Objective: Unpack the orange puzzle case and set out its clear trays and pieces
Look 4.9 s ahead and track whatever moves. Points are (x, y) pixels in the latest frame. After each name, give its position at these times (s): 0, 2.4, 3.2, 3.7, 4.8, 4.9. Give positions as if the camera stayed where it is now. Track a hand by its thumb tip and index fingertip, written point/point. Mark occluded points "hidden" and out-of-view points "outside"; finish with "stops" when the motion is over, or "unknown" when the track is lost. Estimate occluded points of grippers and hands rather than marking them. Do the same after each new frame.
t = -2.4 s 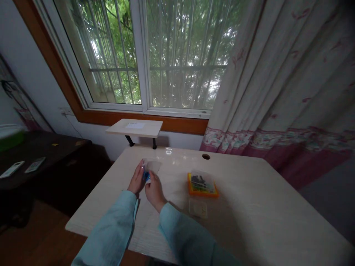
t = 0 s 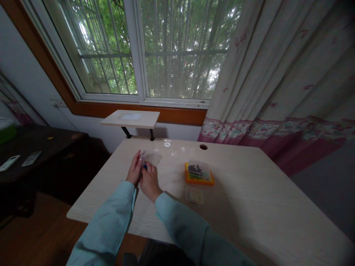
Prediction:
clear plastic box: (150, 160) (127, 161) (119, 161) (120, 164) stops
clear plastic box: (197, 170) hidden (196, 169) (164, 165) (141, 161) (141, 160)
dark brown puzzle pieces: (195, 169) hidden (193, 169) (162, 166) hidden hidden
left hand: (141, 159)/(139, 152) (121, 159)/(113, 155) (117, 161)/(108, 156) (148, 163)/(145, 152) (136, 157)/(141, 153) (135, 157)/(141, 153)
right hand: (143, 176)/(140, 167) (185, 174)/(181, 162) (197, 173)/(195, 161) (167, 170)/(164, 157) (144, 162)/(143, 158) (145, 160)/(144, 158)

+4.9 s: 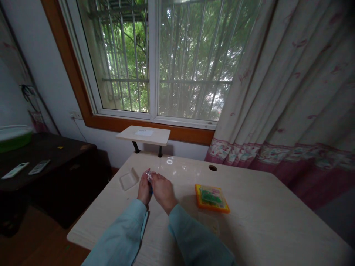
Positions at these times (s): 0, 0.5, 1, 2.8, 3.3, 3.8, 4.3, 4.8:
clear plastic box: (150, 177) (150, 179) (154, 180) (157, 178) (156, 181) (158, 180) (160, 160) (141, 169)
dark brown puzzle pieces: hidden (151, 181) (153, 181) (155, 180) (159, 189) stops
left hand: (144, 173)/(150, 170) (141, 173)/(146, 168) (141, 171)/(149, 167) (151, 180)/(150, 173) (151, 178)/(151, 175) (152, 177)/(152, 173) (158, 181)/(155, 172) (161, 190)/(162, 183)
right hand: (154, 178)/(153, 176) (156, 172)/(155, 172) (161, 175)/(157, 175) (162, 182)/(161, 176) (162, 185)/(159, 180) (163, 183)/(161, 179) (161, 163)/(161, 161) (145, 169)/(146, 162)

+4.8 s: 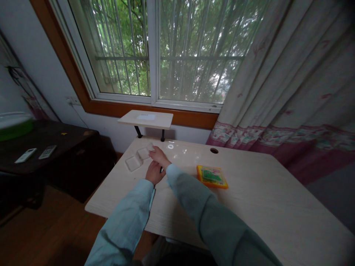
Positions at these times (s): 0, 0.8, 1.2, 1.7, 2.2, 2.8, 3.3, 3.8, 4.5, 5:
clear plastic box: (212, 175) (211, 174) (211, 175) (170, 164) (166, 165) (164, 164) (163, 164) (160, 164) (160, 164) (164, 162)
green puzzle pieces: (211, 176) (210, 175) (210, 175) (169, 164) (168, 166) hidden hidden (162, 166) (158, 166) (163, 162)
left hand: (165, 171)/(165, 165) (168, 171)/(168, 165) (169, 172)/(170, 169) (161, 162)/(164, 157) (165, 164)/(164, 157) (165, 164)/(164, 158) (166, 164)/(163, 158) (159, 160)/(160, 158) (150, 156)/(154, 153) (158, 160)/(159, 157)
right hand: (149, 152)/(150, 146) (212, 182)/(205, 166) (213, 179)/(209, 165) (170, 169)/(171, 158) (167, 170)/(167, 161) (168, 170)/(166, 162) (168, 169)/(166, 163) (164, 163)/(164, 164) (169, 159)/(167, 158) (175, 164)/(172, 162)

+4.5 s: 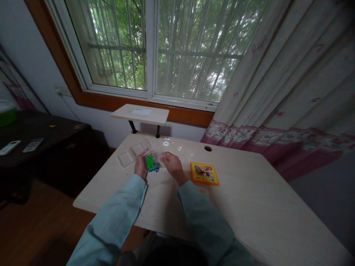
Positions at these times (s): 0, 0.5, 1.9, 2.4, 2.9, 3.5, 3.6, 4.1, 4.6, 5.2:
clear plastic box: (154, 160) (158, 158) (157, 159) (163, 145) (159, 144) (153, 142) stops
clear plastic box: (202, 194) (202, 194) (202, 194) (202, 194) (202, 194) (202, 194) (202, 194) (196, 187) (159, 160) (158, 162)
green puzzle pieces: (150, 162) (157, 158) (163, 166) stops
left hand: (144, 152)/(148, 149) (151, 156)/(153, 153) (154, 158)/(153, 154) (165, 168)/(163, 160) (164, 171)/(164, 161) (163, 169)/(165, 165) (163, 169)/(165, 165) (164, 169)/(165, 165) (152, 157)/(157, 154) (159, 162)/(158, 158)
right hand: (163, 155)/(161, 154) (168, 160)/(166, 159) (167, 163)/(165, 157) (168, 146)/(167, 147) unknown

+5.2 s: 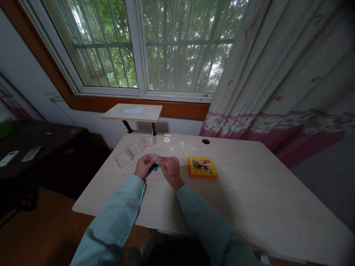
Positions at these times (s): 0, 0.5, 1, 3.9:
left hand: (155, 159)/(155, 156) (156, 158)/(157, 154) (149, 155)/(152, 151) (144, 154)/(151, 153)
right hand: (160, 163)/(157, 158) (161, 161)/(159, 157) (167, 157)/(164, 155) (165, 155)/(166, 160)

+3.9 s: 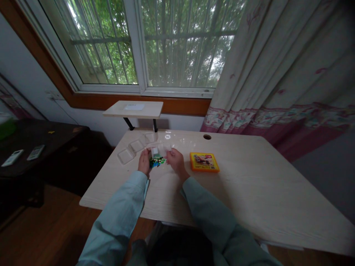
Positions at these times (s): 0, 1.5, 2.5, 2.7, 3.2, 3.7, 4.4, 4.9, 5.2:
clear plastic box: (159, 151) (163, 137) stops
orange puzzle case: (204, 162) (202, 162) (164, 154) (162, 156) (160, 152) (159, 149) (162, 150) (165, 157) (165, 159)
left hand: (147, 150)/(153, 149) (168, 166)/(169, 162) (157, 157)/(156, 144) (155, 155)/(156, 145) (149, 148)/(155, 145) (143, 147)/(148, 145) (149, 151)/(149, 148) (151, 154)/(152, 153) (152, 154)/(153, 154)
right hand: (167, 151)/(168, 156) (205, 173)/(201, 153) (164, 163)/(161, 151) (163, 156)/(161, 153) (163, 143)/(160, 148) (168, 144)/(165, 146) (174, 155)/(172, 152) (177, 160)/(174, 157) (179, 161)/(174, 159)

